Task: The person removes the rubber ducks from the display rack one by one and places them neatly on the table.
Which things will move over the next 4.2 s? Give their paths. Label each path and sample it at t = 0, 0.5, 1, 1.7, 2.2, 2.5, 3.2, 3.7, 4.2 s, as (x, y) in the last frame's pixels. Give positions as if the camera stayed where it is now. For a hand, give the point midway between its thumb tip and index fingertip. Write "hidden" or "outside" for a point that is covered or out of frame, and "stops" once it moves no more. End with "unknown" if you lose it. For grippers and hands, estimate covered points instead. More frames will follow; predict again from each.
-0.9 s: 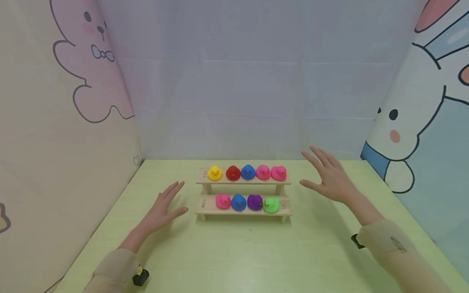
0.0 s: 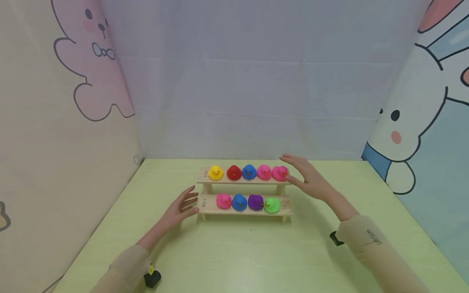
pink rubber duck: (280, 173) (280, 173) (279, 173) (280, 173) (283, 172) (289, 169) (299, 168) (300, 179) (299, 182)
right hand: (282, 169) (279, 172) (280, 171) (280, 171) (283, 171) (289, 168) (299, 168) (298, 178) (298, 182)

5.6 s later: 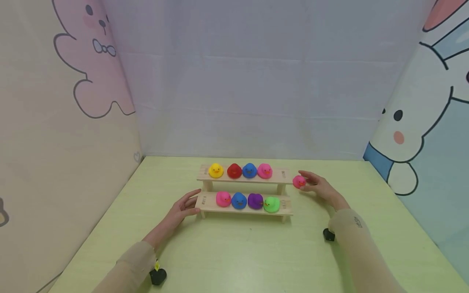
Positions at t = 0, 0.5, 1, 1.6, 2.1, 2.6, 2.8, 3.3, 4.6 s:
right hand: (299, 180) (300, 174) (293, 157) (274, 154) (264, 164) (264, 169) stops

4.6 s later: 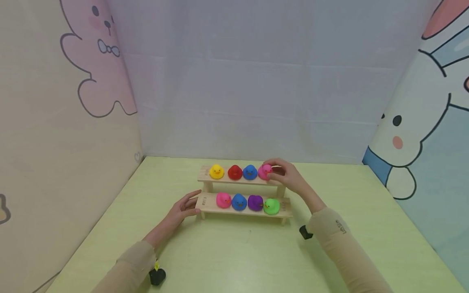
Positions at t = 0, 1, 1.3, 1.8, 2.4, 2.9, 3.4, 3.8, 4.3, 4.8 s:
pink rubber duck: (265, 172) (289, 156) (299, 158) (313, 167) (317, 182) (315, 187) stops
right hand: (264, 171) (289, 156) (299, 158) (311, 166) (315, 181) stops

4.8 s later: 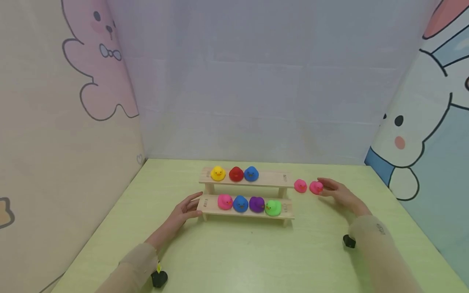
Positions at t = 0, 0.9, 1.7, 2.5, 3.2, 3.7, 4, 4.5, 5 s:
blue rubber duck: (251, 174) (251, 174) (251, 174) (251, 174) (251, 174) (252, 173) (252, 172) (254, 171) (272, 169)
right hand: (317, 185) (302, 163) (261, 160) (251, 168) (247, 173) (249, 173) (250, 171) (251, 171) (269, 168)

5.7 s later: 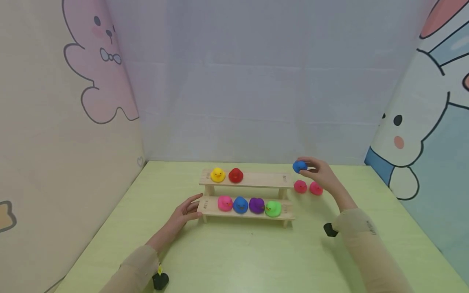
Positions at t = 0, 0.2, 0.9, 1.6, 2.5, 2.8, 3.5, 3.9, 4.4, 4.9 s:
blue rubber duck: (300, 167) (308, 167) (330, 177) (333, 189) stops
right hand: (298, 165) (306, 166) (328, 176) (332, 187) (333, 186) (333, 185) (332, 185) (331, 178) (321, 162) (304, 156)

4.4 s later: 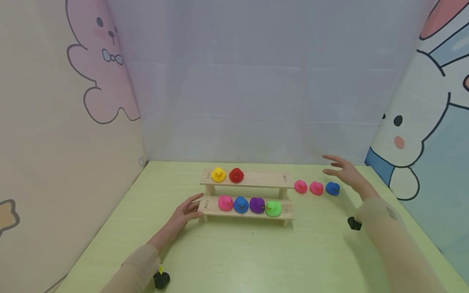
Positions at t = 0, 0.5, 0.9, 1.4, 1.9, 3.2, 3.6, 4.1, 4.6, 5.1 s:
red rubber duck: (237, 176) (237, 176) (237, 176) (237, 176) (237, 176) (236, 175) (236, 175) (238, 177) (268, 176) (294, 175)
right hand: (321, 162) (305, 156) (286, 154) (262, 155) (244, 161) (232, 175) (232, 175) (236, 175) (267, 174) (294, 174)

